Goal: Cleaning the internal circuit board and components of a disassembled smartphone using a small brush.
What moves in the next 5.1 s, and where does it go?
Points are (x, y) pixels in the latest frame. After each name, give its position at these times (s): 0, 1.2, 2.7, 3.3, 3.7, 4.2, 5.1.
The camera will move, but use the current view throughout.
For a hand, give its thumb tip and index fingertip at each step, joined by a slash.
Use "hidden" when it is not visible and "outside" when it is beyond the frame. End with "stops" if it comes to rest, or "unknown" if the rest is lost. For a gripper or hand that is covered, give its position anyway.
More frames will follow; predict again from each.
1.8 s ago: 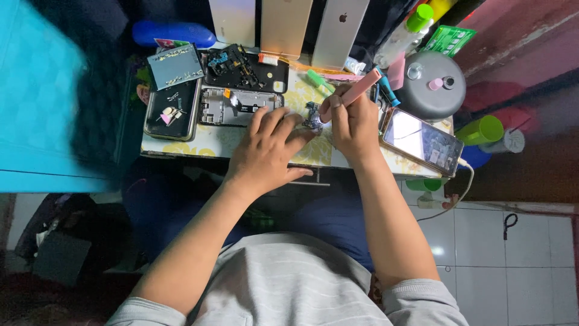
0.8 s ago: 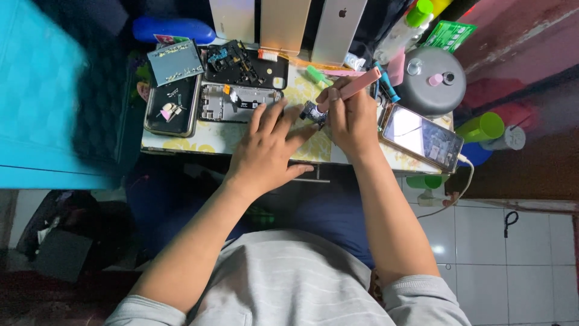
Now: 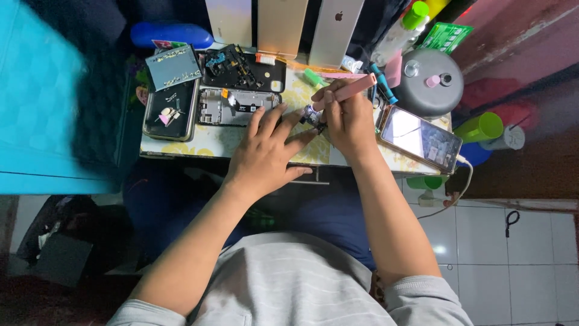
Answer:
right hand: (332, 92)/(324, 95) (338, 90)/(331, 89) (329, 93)/(326, 93) (330, 94)/(327, 94) (329, 96)/(326, 95) (330, 97)/(328, 100) (338, 98)/(336, 100)

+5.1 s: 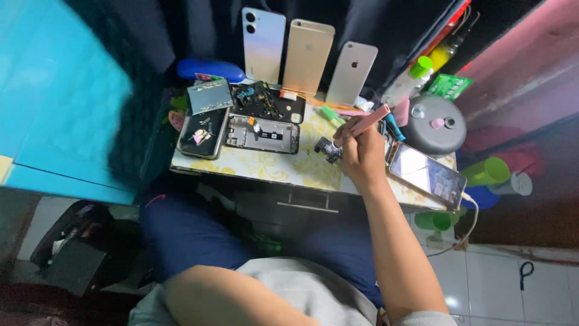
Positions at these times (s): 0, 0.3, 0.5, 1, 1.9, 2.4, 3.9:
right hand: (349, 131)/(347, 133) (347, 132)/(343, 132) (348, 132)/(344, 131) (347, 132)/(345, 130) (342, 131)/(339, 127) stops

